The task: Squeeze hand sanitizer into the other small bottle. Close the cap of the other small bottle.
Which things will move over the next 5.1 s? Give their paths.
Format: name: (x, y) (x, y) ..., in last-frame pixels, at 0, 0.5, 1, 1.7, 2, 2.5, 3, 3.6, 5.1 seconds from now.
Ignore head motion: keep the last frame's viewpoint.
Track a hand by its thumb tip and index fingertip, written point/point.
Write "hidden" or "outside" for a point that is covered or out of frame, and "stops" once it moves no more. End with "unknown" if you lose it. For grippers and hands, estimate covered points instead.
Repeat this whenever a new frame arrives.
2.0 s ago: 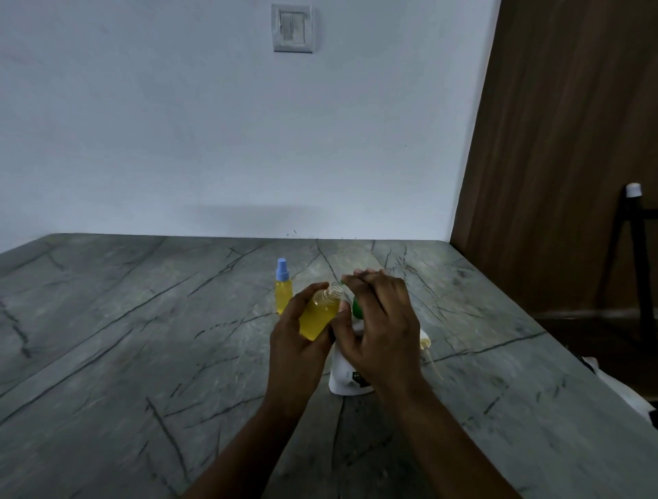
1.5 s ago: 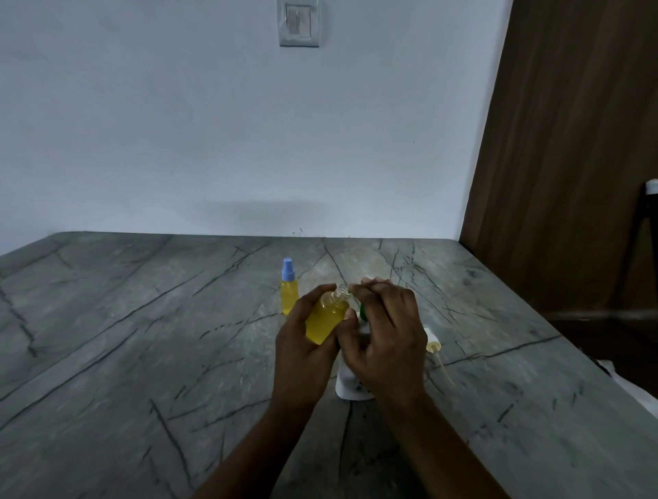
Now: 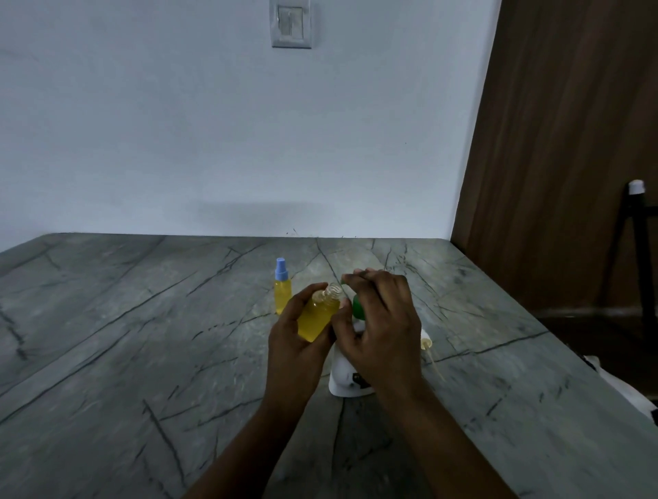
small clear bottle of yellow liquid: (319, 314) (317, 314) (318, 315) (318, 314) (318, 313) (318, 315) (312, 318) (321, 337) (316, 361)
white spray cap with tube: (425, 341) (425, 341) (425, 341) (425, 341) (425, 341) (425, 341) (425, 341) (425, 341) (374, 279)
white Dettol bottle with green pump: (351, 356) (350, 356) (350, 357) (349, 356) (349, 356) (359, 344) (369, 335) (371, 311) (370, 319)
left hand: (339, 313)/(327, 286) (338, 314)/(328, 285) (340, 313)/(327, 286) (341, 313)/(328, 286) (337, 313)/(326, 287) (338, 317)/(329, 291) (329, 316)/(321, 296) (336, 334)/(325, 311) (334, 367)/(324, 335)
right hand: (347, 296)/(348, 274) (344, 299)/(348, 276) (345, 300)/(348, 278) (345, 296)/(348, 276) (345, 296)/(348, 278) (340, 312)/(379, 253) (361, 356)/(365, 317) (385, 321)/(391, 285) (368, 279)/(374, 275)

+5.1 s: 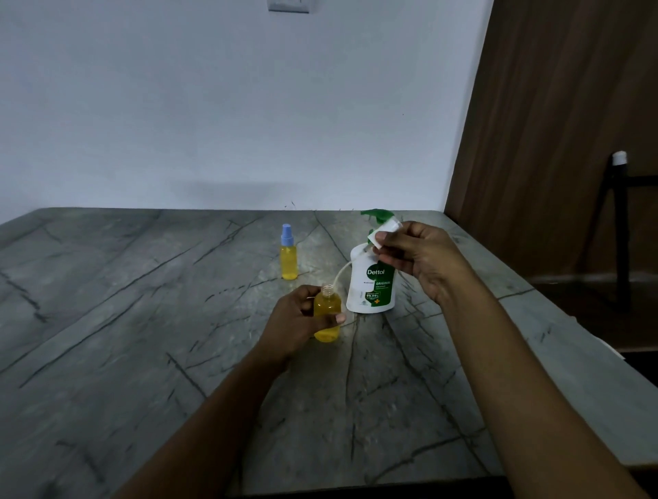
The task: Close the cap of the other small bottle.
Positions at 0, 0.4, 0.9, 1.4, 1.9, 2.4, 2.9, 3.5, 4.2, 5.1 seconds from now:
white spray cap with tube: (383, 234) (364, 232) (329, 259) (330, 276) (327, 283) (327, 286) (327, 290) (326, 291) (328, 292) (328, 283)
right hand: (375, 237)/(381, 233) (356, 237)/(369, 232) (330, 272)/(320, 251) (333, 287)/(316, 274) (332, 288)/(312, 283) (295, 267)/(335, 272) (303, 275)/(337, 279) (311, 282)/(339, 284) (311, 290)/(334, 284) (321, 293)/(328, 277)

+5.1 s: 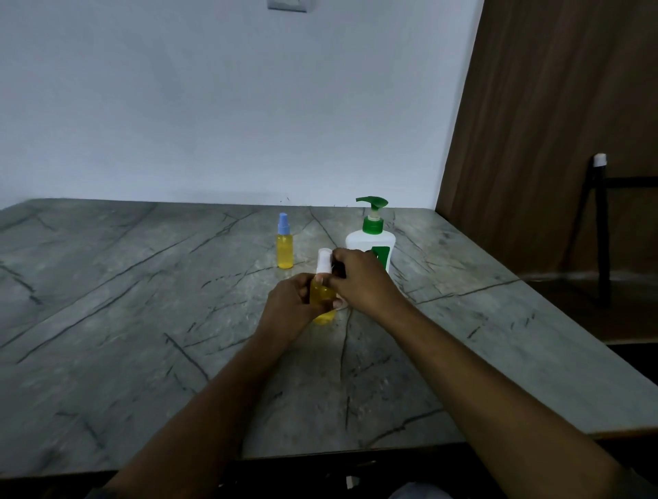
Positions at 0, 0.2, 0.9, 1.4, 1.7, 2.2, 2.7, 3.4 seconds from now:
small clear bottle of yellow liquid: (323, 298) (305, 293) (252, 261) (269, 257) (270, 258) (271, 250) (269, 240) (271, 242)
white spray cap with tube: (324, 262) (308, 258) (250, 229) (268, 226) (269, 228) (270, 220) (269, 212) (270, 214)
left hand: (340, 300)/(326, 280) (324, 288)/(309, 274) (270, 253)/(252, 244) (289, 257)/(269, 239) (276, 268)/(265, 247) (278, 257)/(266, 237) (278, 251)/(265, 232) (306, 302)/(287, 279)
right hand: (317, 275)/(324, 260) (329, 259)/(332, 244) (276, 256)/(287, 242) (283, 267)/(296, 253) (287, 269)/(296, 254) (284, 258)/(293, 245) (282, 248)/(292, 238) (382, 284)/(395, 263)

